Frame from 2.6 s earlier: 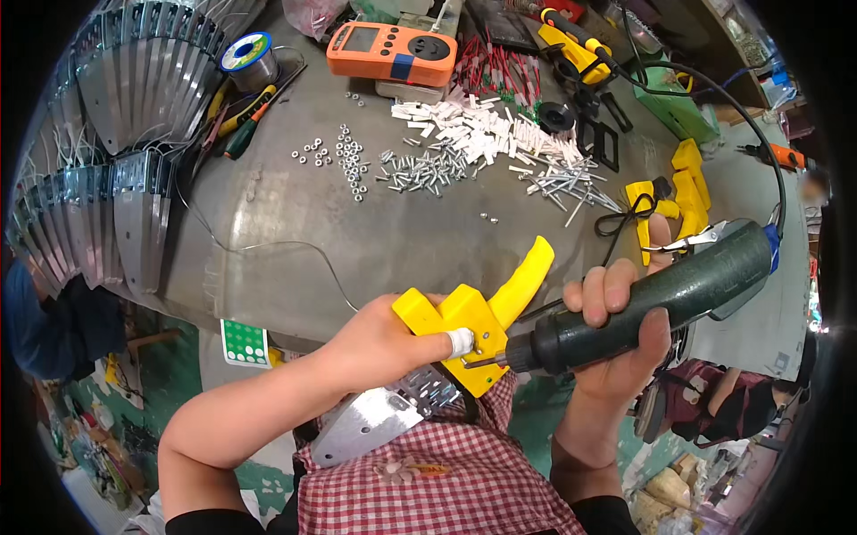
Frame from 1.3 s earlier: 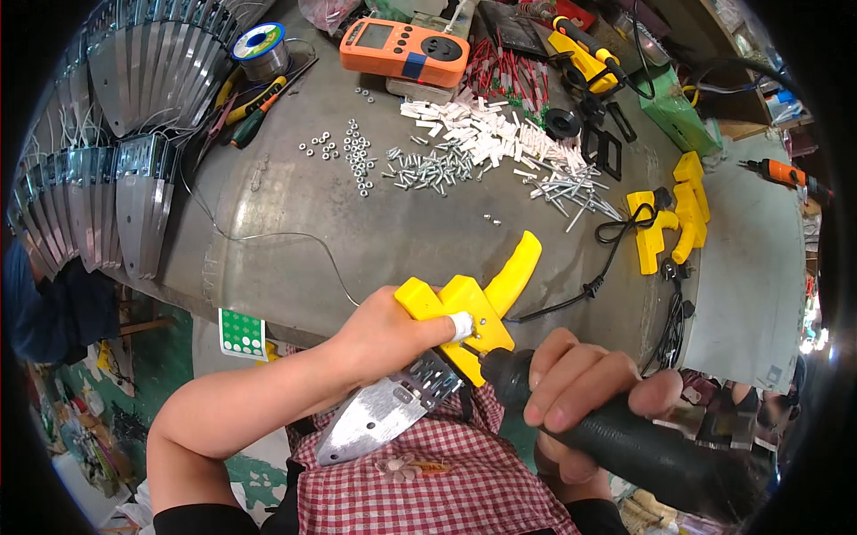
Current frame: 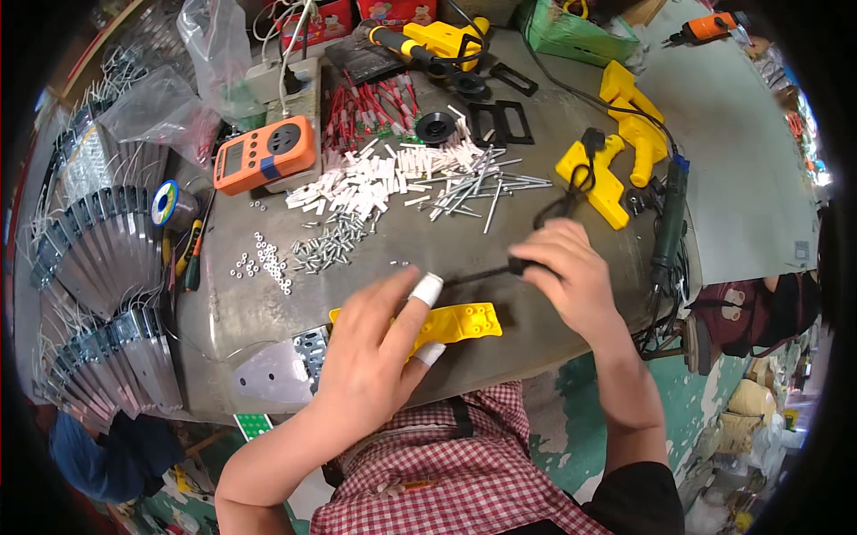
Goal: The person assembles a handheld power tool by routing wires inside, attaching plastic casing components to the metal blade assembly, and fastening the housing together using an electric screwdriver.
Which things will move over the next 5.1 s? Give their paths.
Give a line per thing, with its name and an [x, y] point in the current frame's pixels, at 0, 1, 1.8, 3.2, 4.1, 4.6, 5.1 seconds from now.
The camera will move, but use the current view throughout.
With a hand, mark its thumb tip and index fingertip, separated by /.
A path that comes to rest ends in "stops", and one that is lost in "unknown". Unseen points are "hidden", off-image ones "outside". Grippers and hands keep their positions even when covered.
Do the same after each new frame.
metal blade assembly with yellow housing: [345, 345] [336, 340] [342, 356] [365, 366] [332, 347] stops
black power cord with plug: [562, 207] [579, 240] [551, 257] [545, 269] [536, 264] stops
left hand: [426, 345]/[429, 290] [400, 374]/[412, 342] [427, 395]/[421, 354] [374, 375]/[380, 334] [409, 368]/[397, 331] [406, 372]/[399, 343] [411, 379]/[404, 354]
right hand: [523, 281]/[520, 254] [498, 317]/[491, 304] [451, 334]/[441, 320] [404, 353]/[404, 340] [374, 319]/[353, 314] [368, 333]/[358, 334] [377, 338]/[355, 338]

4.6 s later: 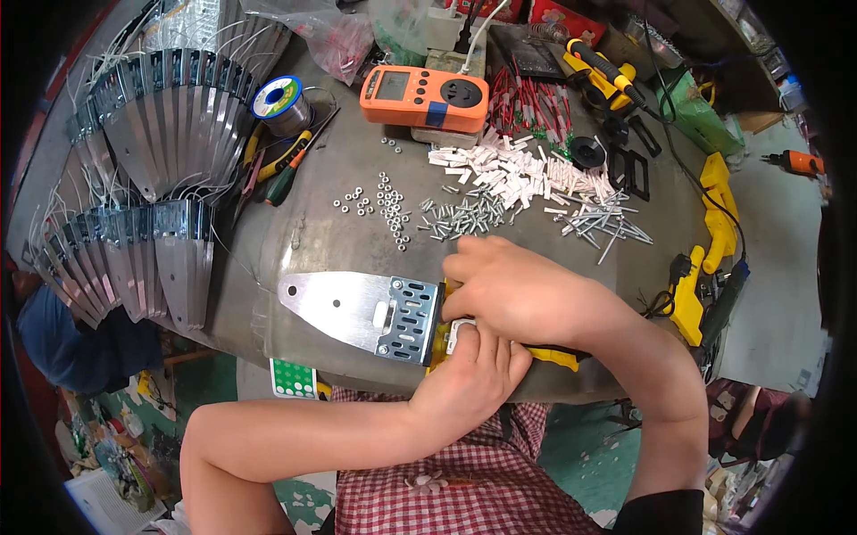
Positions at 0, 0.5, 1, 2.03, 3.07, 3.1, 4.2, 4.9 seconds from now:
metal blade assembly with yellow housing: [426, 322] [421, 321] [437, 320] [433, 321] [429, 328] [429, 329] [411, 343] [400, 337]
yellow plastic casing cover: [687, 300] [687, 300] [685, 296] [622, 238] [708, 287] [697, 306] [476, 342] [460, 346]
black power cord with plug: [656, 306] [656, 306] [656, 306] [663, 323] [626, 347] stops
left hand: [488, 366]/[496, 337] [486, 374]/[489, 348] [484, 363]/[533, 327] [487, 364]/[533, 336] [493, 364]/[536, 340] [493, 365]/[535, 340] [465, 279]/[439, 274] [430, 359]/[447, 279]
right hand: [474, 318]/[457, 314] [478, 325]/[450, 317] [675, 332]/[694, 286] [563, 375]/[569, 350] [654, 300]/[660, 260] [641, 344]/[647, 299] [521, 366]/[528, 314] [510, 370]/[514, 323]

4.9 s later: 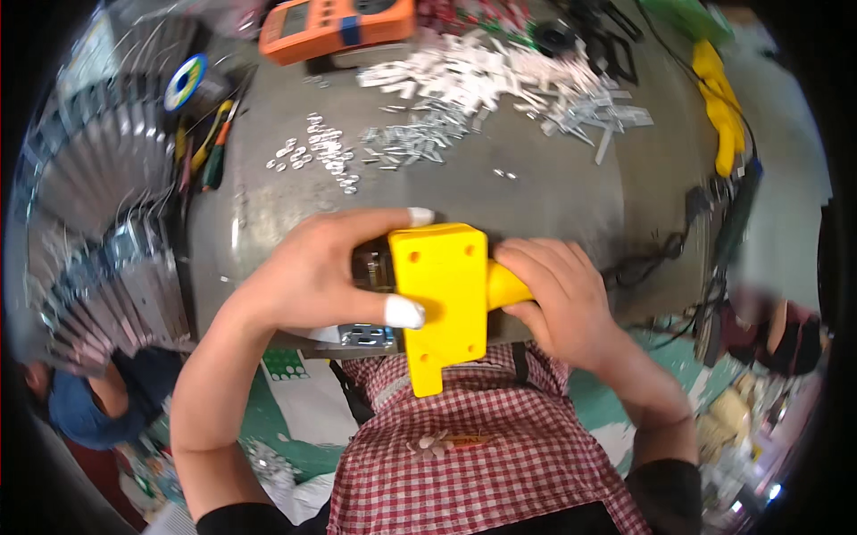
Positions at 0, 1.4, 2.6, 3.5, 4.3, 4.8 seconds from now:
metal blade assembly with yellow housing: [372, 301] [376, 270] [370, 302] [406, 303] [404, 299] [415, 315]
yellow plastic casing cover: [445, 294] [514, 307] [437, 305] [470, 288] stops
left hand: [409, 321]/[412, 219] [414, 357]/[438, 340] [414, 319]/[400, 237] [449, 292]/[433, 213] [390, 242]/[396, 219] [410, 262]/[418, 234]
right hand: [512, 308]/[503, 255] [539, 300]/[532, 247] [498, 315]/[490, 258] [465, 182]/[462, 164] [466, 190]/[458, 179] [480, 238]/[476, 218]

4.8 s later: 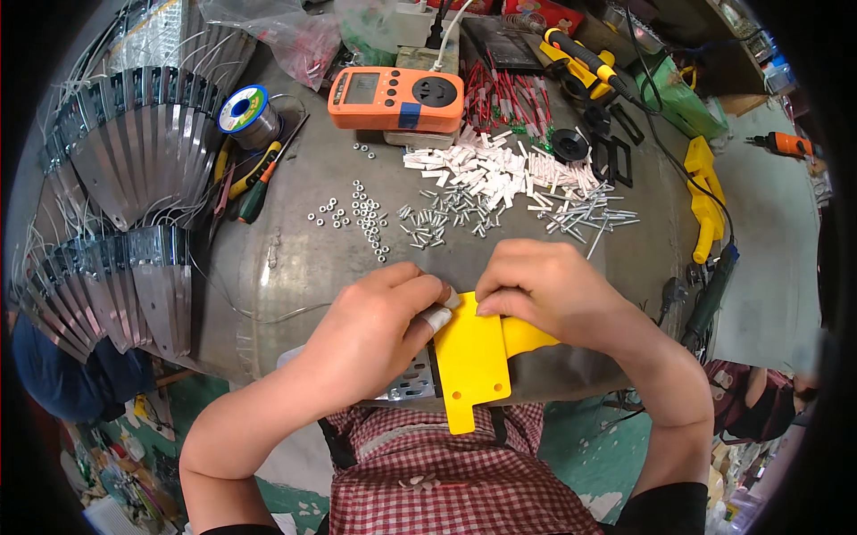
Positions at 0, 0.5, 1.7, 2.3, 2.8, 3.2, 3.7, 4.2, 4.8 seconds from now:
left hand: [427, 324]/[440, 301] [423, 353]/[439, 316] [410, 270]/[424, 251] [439, 405]/[452, 387] [414, 390]/[445, 364] [391, 249]/[418, 232] [533, 294]/[553, 281] [548, 330]/[573, 299] [521, 213]/[507, 187]
right hand: [489, 312]/[488, 295] [533, 261]/[538, 249] [475, 241]/[472, 235] [508, 393]/[507, 384] [525, 382]/[519, 361] [586, 340]/[595, 328] [560, 351]/[575, 337] [599, 297]/[606, 284] [554, 240]/[558, 225]

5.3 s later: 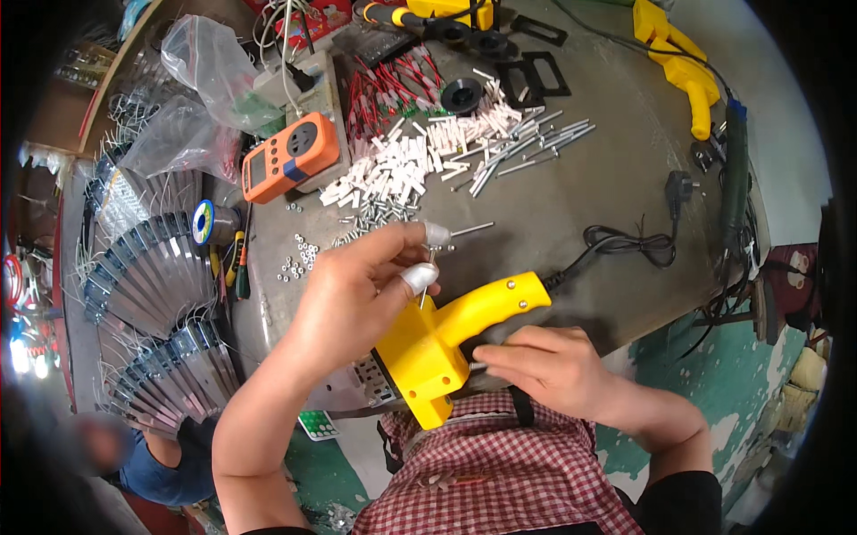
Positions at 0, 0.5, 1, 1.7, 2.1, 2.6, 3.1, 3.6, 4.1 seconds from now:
metal blade assembly with yellow housing: [388, 364] [400, 379] [387, 378] [405, 364] [382, 339] [390, 339] [399, 343] stops
dark green electric screwdriver: [735, 177] [735, 177] [735, 177] [729, 162] [748, 220] [663, 387] [708, 322] [654, 322] [642, 346]
yellow plastic casing cover: [428, 348] [432, 367] [420, 371] [440, 375] [418, 326] [423, 322] stops
left hand: [425, 277]/[431, 240] [450, 297]/[487, 264] [459, 290]/[481, 266] [472, 337]/[484, 277] [498, 334]/[511, 285] [507, 336]/[516, 288] stops
right hand: [494, 380]/[484, 357] [499, 377]/[495, 361] [476, 374]/[465, 359] [715, 194]/[746, 163] [736, 236]/[726, 175] [583, 422]/[648, 298] [678, 393]/[721, 172] [628, 391]/[594, 282] [598, 417]/[611, 259]

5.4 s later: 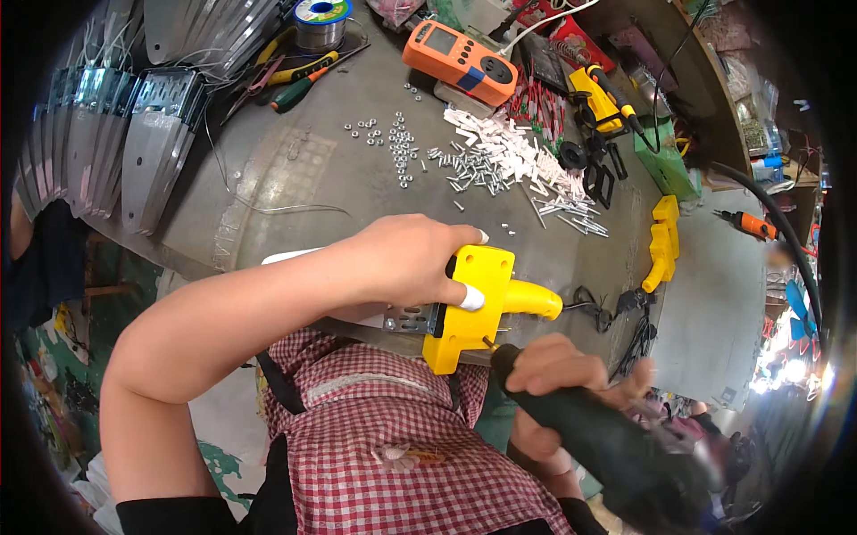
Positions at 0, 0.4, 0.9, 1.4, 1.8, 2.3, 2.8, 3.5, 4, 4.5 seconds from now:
metal blade assembly with yellow housing: [435, 314] [436, 317] [438, 320] [432, 316] [436, 312] [438, 320] [423, 360] [420, 346] [435, 351] [459, 330]
dark green electric screwdriver: [603, 435] [558, 445] [668, 339] [660, 259] [677, 268] [678, 304] [651, 322] [596, 353] [588, 345] [625, 338]
yellow plastic casing cover: [479, 297] [480, 299] [478, 309] [472, 316] [478, 305] [476, 311] [463, 354] [455, 351] [475, 346] [505, 329]
left hand: [469, 301]/[469, 241] [468, 305]/[471, 243] [469, 309]/[487, 246] [473, 309]/[477, 258] [481, 304]/[476, 250] [476, 313]/[479, 254] [447, 365]/[480, 296] [447, 332]/[460, 298] [450, 354]/[486, 291] [482, 333]/[493, 271]
right hand: [522, 456]/[647, 364] [471, 459]/[558, 389] [636, 406]/[718, 236] [562, 314]/[617, 163] [616, 299]/[657, 192] [669, 374]/[694, 242] [654, 343]/[671, 288] [643, 350]/[631, 321] [638, 340]/[625, 313] [684, 337]/[674, 301]

